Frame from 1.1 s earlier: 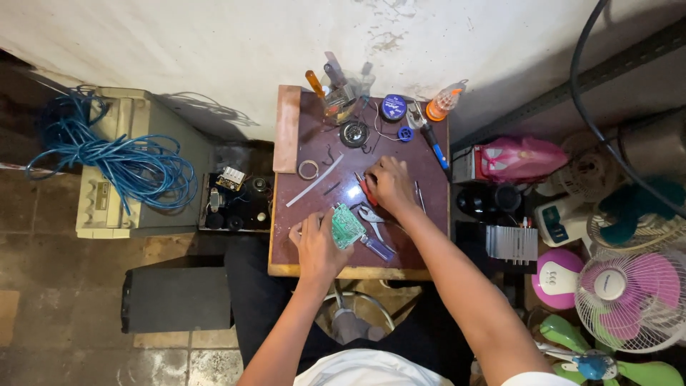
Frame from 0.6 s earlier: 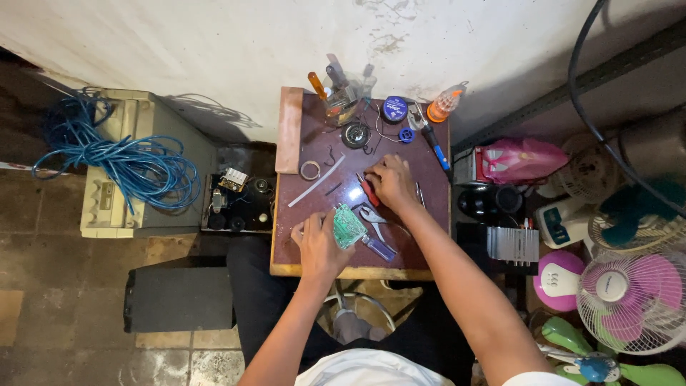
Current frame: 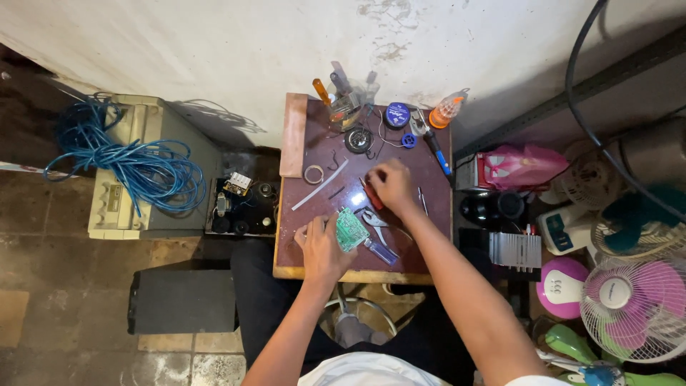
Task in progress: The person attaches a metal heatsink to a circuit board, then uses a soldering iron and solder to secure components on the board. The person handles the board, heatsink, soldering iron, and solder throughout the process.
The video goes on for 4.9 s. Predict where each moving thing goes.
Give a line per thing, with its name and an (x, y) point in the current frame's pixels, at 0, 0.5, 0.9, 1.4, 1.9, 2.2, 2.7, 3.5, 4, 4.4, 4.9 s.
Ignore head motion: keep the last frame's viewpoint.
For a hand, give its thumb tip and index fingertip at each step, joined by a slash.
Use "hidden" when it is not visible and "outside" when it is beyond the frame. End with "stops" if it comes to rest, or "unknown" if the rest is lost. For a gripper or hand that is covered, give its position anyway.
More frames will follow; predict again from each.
right hand: (370, 173)/(373, 172) (410, 178)/(407, 173) (402, 191)/(399, 184) (414, 194)/(411, 190) (384, 222)/(384, 216) (369, 238)/(368, 232) (364, 245)/(362, 240) (378, 167)/(382, 165) (373, 144)/(371, 138) (371, 142)/(371, 139) (375, 136)/(376, 132)

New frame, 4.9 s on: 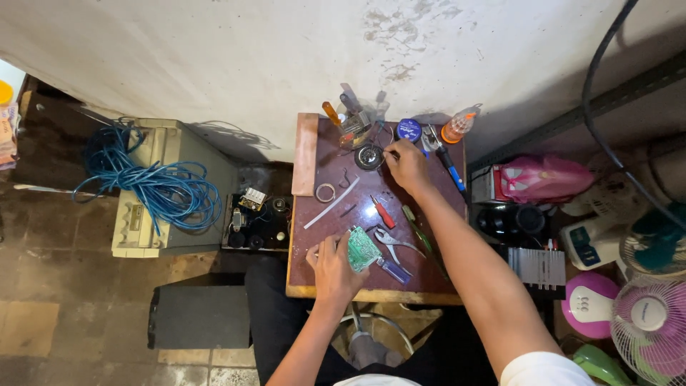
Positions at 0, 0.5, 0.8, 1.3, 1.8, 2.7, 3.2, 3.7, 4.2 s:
right hand: (386, 153)/(387, 150) (406, 178)/(404, 172) (419, 191)/(420, 185) (409, 202)/(410, 198) (405, 201)/(407, 201) (409, 187)/(412, 182) (392, 185)/(397, 178) (371, 161)/(375, 139) (374, 163)/(379, 154)

